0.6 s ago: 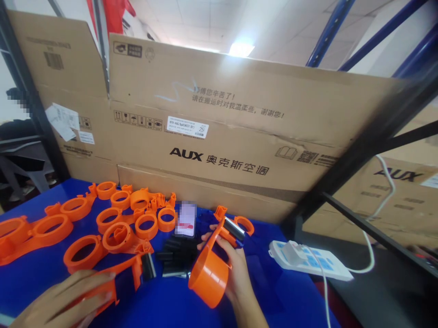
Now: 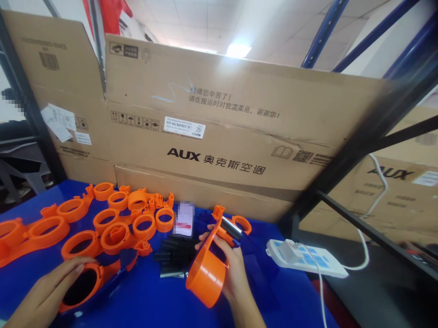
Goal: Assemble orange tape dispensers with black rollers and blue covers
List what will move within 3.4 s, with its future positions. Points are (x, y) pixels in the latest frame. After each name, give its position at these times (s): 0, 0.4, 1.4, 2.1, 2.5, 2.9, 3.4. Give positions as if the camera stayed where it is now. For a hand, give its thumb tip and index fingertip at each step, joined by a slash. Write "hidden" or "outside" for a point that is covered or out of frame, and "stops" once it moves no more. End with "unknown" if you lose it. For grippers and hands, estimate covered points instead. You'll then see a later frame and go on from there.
orange tape dispenser frame: (208, 264) (203, 267) (181, 271) (183, 271) (180, 273) (180, 272) (183, 276)
black roller: (230, 230) (220, 228) (188, 227) (188, 226) (187, 227) (188, 226) (183, 231)
silver metal blade: (232, 224) (222, 223) (189, 222) (189, 222) (188, 222) (190, 222) (185, 224)
right hand: (214, 233)/(210, 225) (207, 233)/(204, 229) (195, 239)/(198, 255) (199, 239)/(196, 253) (198, 240)/(196, 254) (200, 239)/(202, 254) (196, 244)/(194, 249)

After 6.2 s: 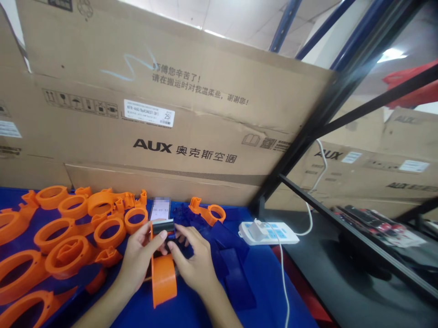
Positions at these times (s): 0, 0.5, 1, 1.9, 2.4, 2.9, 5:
orange tape dispenser frame: (162, 269) (167, 273) (166, 273) (168, 281) (161, 281) (150, 264) hidden
black roller: (162, 228) (166, 233) (165, 232) (167, 231) (169, 232) (150, 221) (153, 264)
small blue end cap: (174, 233) (176, 240) (175, 238) (179, 237) (181, 236) (193, 227) hidden
left hand: (167, 230)/(166, 226) (169, 232)/(171, 231) (168, 231)/(169, 230) (170, 230)/(169, 231) (169, 230)/(169, 231) (150, 217)/(153, 221) unknown
right hand: (173, 242)/(173, 224) (180, 243)/(174, 230) (178, 241)/(173, 227) (178, 249)/(173, 224) (182, 237)/(175, 230) (196, 228)/(192, 222) (146, 270)/(148, 269)

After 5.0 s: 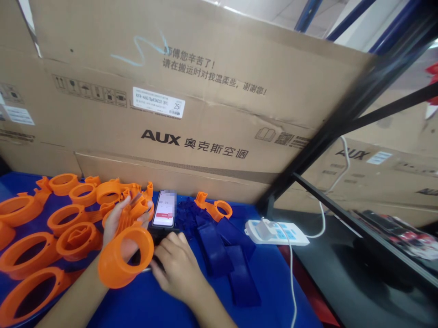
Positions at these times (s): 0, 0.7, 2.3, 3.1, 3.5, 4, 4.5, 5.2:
orange tape dispenser frame: hidden (154, 267) (144, 258) (165, 227) (160, 260) (68, 202) (74, 189) (74, 189)
orange tape dispenser with blue cover: (47, 288) (47, 288) (47, 288) (47, 288) (47, 288) (47, 288) (47, 288) (82, 295)
silver metal blade: hidden (163, 214) (173, 267) (173, 270) stops
right hand: (151, 259)/(154, 259) (186, 229)/(183, 222) (179, 253)/(176, 256) (170, 255)/(178, 218) (197, 255)/(189, 220) (202, 234)/(194, 218) (199, 233)/(189, 222) (194, 238)/(181, 230)

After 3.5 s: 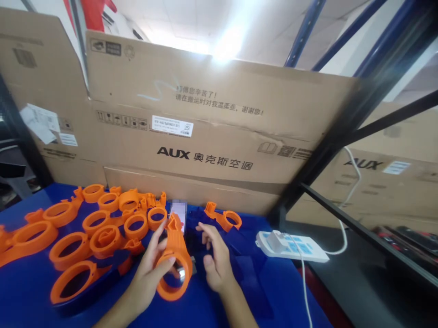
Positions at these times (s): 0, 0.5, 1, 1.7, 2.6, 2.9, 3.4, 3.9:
orange tape dispenser frame: (174, 261) (99, 207) (104, 197) stops
orange tape dispenser with blue cover: (86, 278) (86, 278) (86, 278) (113, 283) (184, 242) (184, 251) (175, 262) (177, 263)
left hand: (173, 252)/(163, 221) (96, 205)/(95, 193) unknown
right hand: (206, 255)/(199, 225) (211, 237)/(203, 224) (208, 237)/(199, 227) (203, 241)/(192, 234) (182, 268)/(181, 229) (204, 256)/(181, 238) (189, 235)/(190, 242) (190, 239)/(184, 242)

